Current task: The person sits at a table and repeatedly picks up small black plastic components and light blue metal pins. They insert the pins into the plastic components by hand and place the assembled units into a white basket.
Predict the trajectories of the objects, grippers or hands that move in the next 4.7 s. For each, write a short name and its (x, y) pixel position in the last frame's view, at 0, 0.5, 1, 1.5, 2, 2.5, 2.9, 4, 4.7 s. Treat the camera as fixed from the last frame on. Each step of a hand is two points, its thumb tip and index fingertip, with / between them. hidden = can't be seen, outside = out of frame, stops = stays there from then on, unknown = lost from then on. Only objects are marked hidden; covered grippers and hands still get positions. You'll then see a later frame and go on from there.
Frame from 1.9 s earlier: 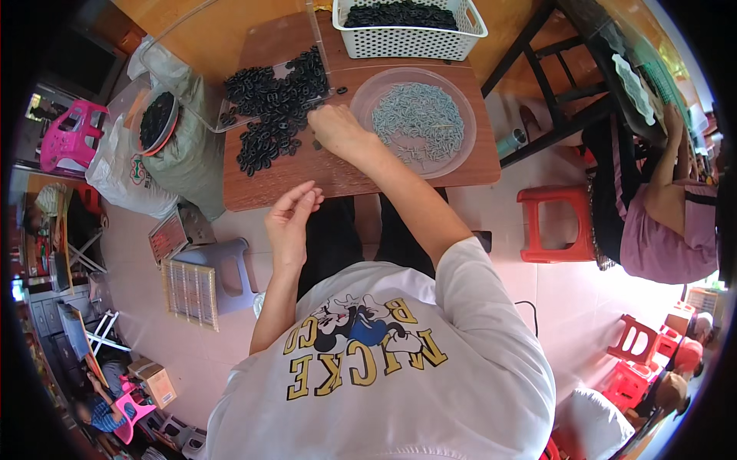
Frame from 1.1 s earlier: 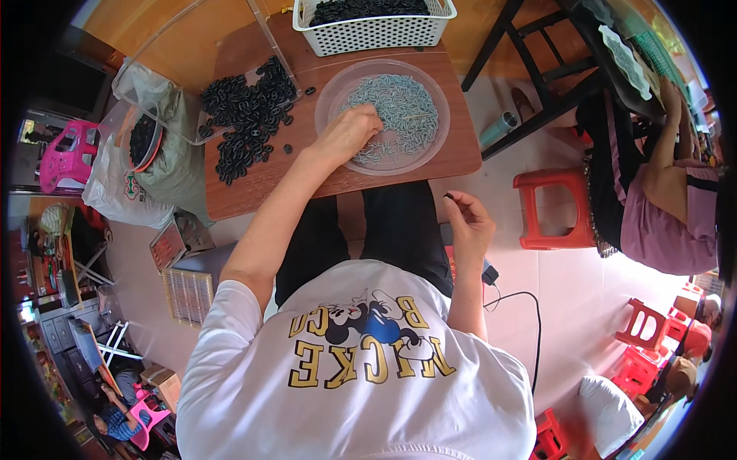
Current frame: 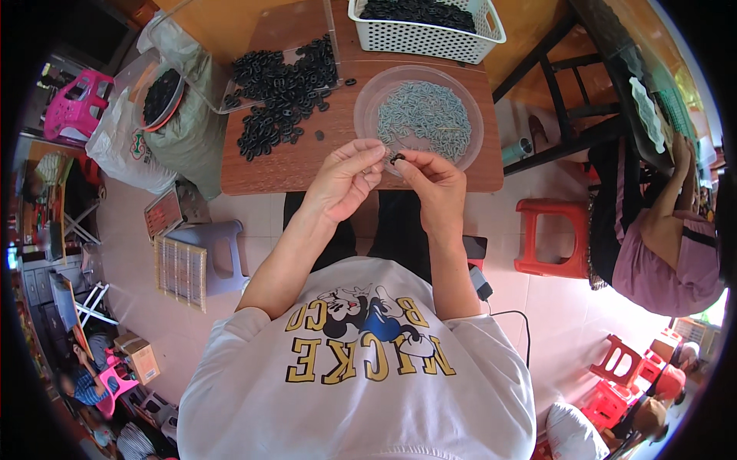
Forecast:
small black plastic insert: (397, 158) (387, 166) (373, 171) (362, 179) (359, 173) (341, 158) (330, 162) (330, 162) (327, 174)
light blue metal pin: (387, 153) (382, 166) (369, 174) (358, 181) (353, 174) (334, 156) (324, 160) hidden hidden
black oval plastic shell: hidden hidden hidden hidden hidden (308, 140) (314, 155) (329, 159) (326, 173)
left hand: (374, 151)/(377, 145) (371, 163)/(371, 156) (359, 174)/(360, 166) (344, 174)/(345, 166) (300, 131)/(305, 118) (299, 144)/(310, 130) (305, 162)/(310, 150) (325, 174)/(326, 153) (319, 184)/(319, 163)
right hand: (401, 165)/(401, 152) (390, 171)/(389, 160) (375, 176)/(377, 172) (366, 182)/(366, 177) (361, 178)/(362, 172) (344, 162)/(341, 154) (333, 166)/(332, 158) (335, 171)/(331, 148) (333, 178)/(331, 163)

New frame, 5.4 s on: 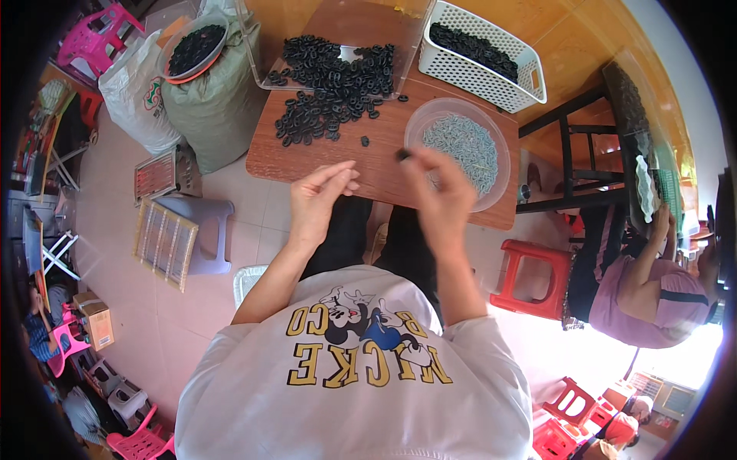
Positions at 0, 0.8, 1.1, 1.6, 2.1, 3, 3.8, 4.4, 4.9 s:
small black plastic insert: hidden hidden (372, 132) (435, 218) (447, 229) (449, 227) (447, 227) (448, 215) (417, 200)
light blue metal pin: hidden hidden hidden hidden hidden hidden hidden (438, 165) (407, 200)
left hand: (347, 175)/(352, 164) (333, 190)/(339, 181) (342, 185)/(346, 175) (427, 166)/(430, 159) (435, 164)/(436, 161) (435, 157)/(435, 153) (437, 171)/(439, 168) (432, 167)/(435, 161) (396, 193)/(403, 192)
right hand: (411, 166)/(417, 149) (367, 142)/(370, 139) (377, 135)/(378, 131) (440, 220)/(437, 215) (451, 232)/(450, 226) (454, 230)/(453, 224) (452, 230)/(451, 224) (450, 220)/(450, 211) (418, 208)/(417, 196)

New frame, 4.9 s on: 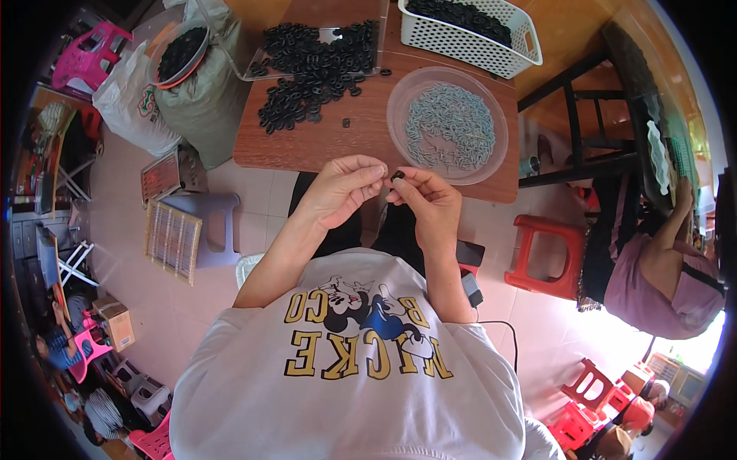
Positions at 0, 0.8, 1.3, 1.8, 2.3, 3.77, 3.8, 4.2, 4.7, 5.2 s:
small black plastic insert: (398, 175) (392, 182) (392, 186) (387, 181) (380, 188) (379, 156) (379, 154) (373, 146) (371, 152) (370, 156)
light blue metal pin: (387, 175) (387, 185) (385, 184) (383, 184) hidden (372, 156) (373, 154) (366, 142) (372, 145) (372, 150)
black oval plastic shell: hidden hidden hidden hidden hidden (332, 111) (331, 108) (359, 132) (366, 134) (368, 139)
left hand: (375, 169)/(383, 167) (379, 178)/(385, 181) (379, 181)/(384, 188) (375, 178)/(380, 169) (370, 186)/(373, 169) (330, 117)/(331, 105) (333, 116)/(334, 105) (346, 134)/(352, 123) (351, 139)/(357, 132) (354, 144)/(358, 137)
right hand: (400, 183)/(399, 170) (395, 190)/(395, 175) (395, 195)/(395, 180) (387, 191)/(388, 179) (381, 194)/(379, 188) (381, 163)/(380, 154) (381, 161)/(380, 152) (378, 149)/(375, 141) (379, 154)/(378, 149) (378, 156)/(378, 153)

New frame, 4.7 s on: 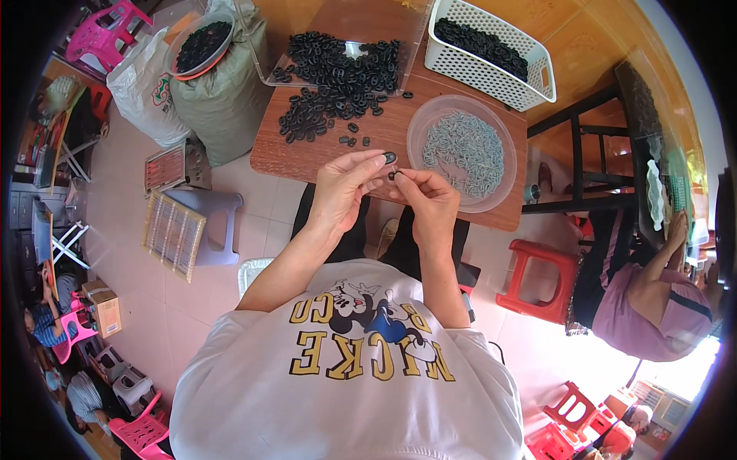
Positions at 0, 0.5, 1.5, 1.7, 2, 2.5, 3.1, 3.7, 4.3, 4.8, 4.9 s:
small black plastic insert: (393, 175) (391, 179) (392, 179) (393, 181) (391, 184) (388, 187) (534, 58) hidden hidden hidden hidden
black oval plastic shell: (389, 158) (390, 162) (392, 177) (393, 179) (391, 181) (388, 186) (534, 58) hidden hidden hidden hidden
left hand: (375, 160)/(380, 154) (377, 166)/(381, 159) (386, 189)/(391, 169) (384, 193)/(390, 172) (383, 193)/(390, 174) (377, 196)/(381, 179) (359, 184)/(357, 155) (342, 186)/(346, 171) (400, 151)/(403, 143) (441, 168)/(441, 163) (441, 170)/(441, 165)
right hand: (400, 178)/(400, 173) (399, 180)/(398, 177) (397, 189)/(397, 166) (397, 191)/(398, 169) (396, 194)/(396, 173) (392, 196)/(392, 179) (532, 67)/(536, 60) (370, 146)/(372, 139) (371, 165)/(372, 155) (419, 244)/(415, 236) (425, 245)/(420, 236)

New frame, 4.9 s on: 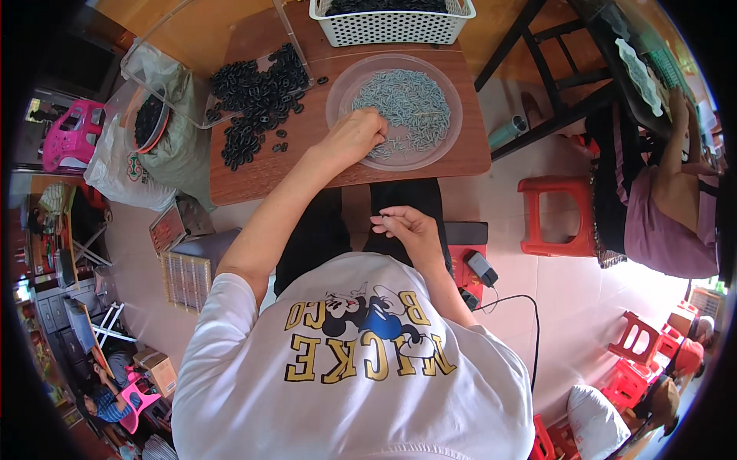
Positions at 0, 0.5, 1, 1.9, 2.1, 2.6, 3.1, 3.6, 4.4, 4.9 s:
small black plastic insert: hidden (395, 173) (338, 172) (329, 179) (329, 181) (330, 176) (326, 181) stops
light blue metal pin: hidden (376, 128) (332, 170) (329, 182) (330, 184) (332, 180) (328, 183) hidden hidden (324, 185)
left hand: (381, 137)/(380, 133) (371, 134)/(374, 129) (320, 169)/(327, 164) (317, 180)/(320, 165) (320, 182)/(321, 166) (319, 179)/(321, 162) (319, 182)/(320, 162) (313, 181)/(315, 163) (317, 189)/(316, 165) (300, 171)/(299, 153)
right hand: (387, 219)/(381, 211) (402, 175)/(398, 166) (348, 175)/(344, 164) (337, 183)/(336, 174) (338, 184)/(337, 176) (339, 181)/(338, 172) (335, 186)/(334, 178) (329, 187)/(328, 178) (330, 193)/(330, 187) (333, 187)/(332, 181)

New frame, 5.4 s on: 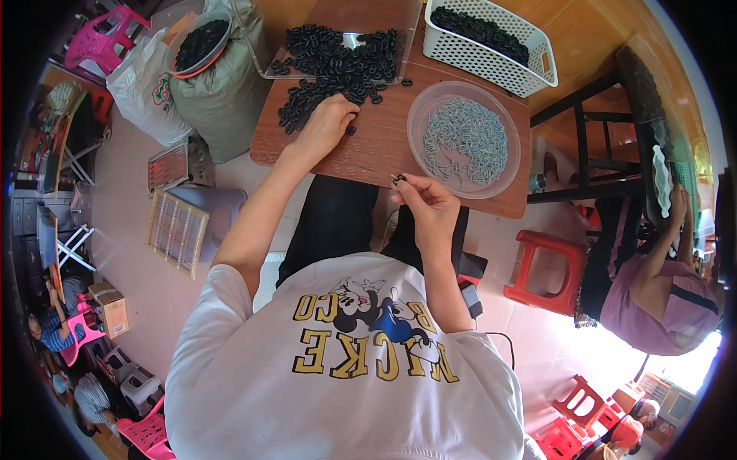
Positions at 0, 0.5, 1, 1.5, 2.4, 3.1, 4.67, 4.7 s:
small black plastic insert: (400, 178) (399, 160) (396, 166) (387, 173) (383, 172) (383, 175) hidden hidden
light blue metal pin: (394, 177) (394, 157) (391, 161) (384, 169) hidden hidden hidden hidden
black oval plastic shell: (364, 129) (378, 145) (373, 153) (379, 161) (382, 169) (381, 174) hidden hidden
left hand: (352, 116)/(357, 106) (369, 146)/(375, 138) (367, 158)/(378, 146) (370, 169)/(375, 156) (376, 183)/(381, 161) (371, 188)/(380, 164) (346, 189)/(350, 171) (344, 189)/(348, 172)
right hand: (403, 185)/(402, 176) (402, 167)/(401, 155) (399, 171)/(399, 161) (391, 177)/(391, 172) (385, 182)/(388, 159) (385, 185)/(387, 164) (465, 59)/(478, 46) (425, 85)/(432, 73)

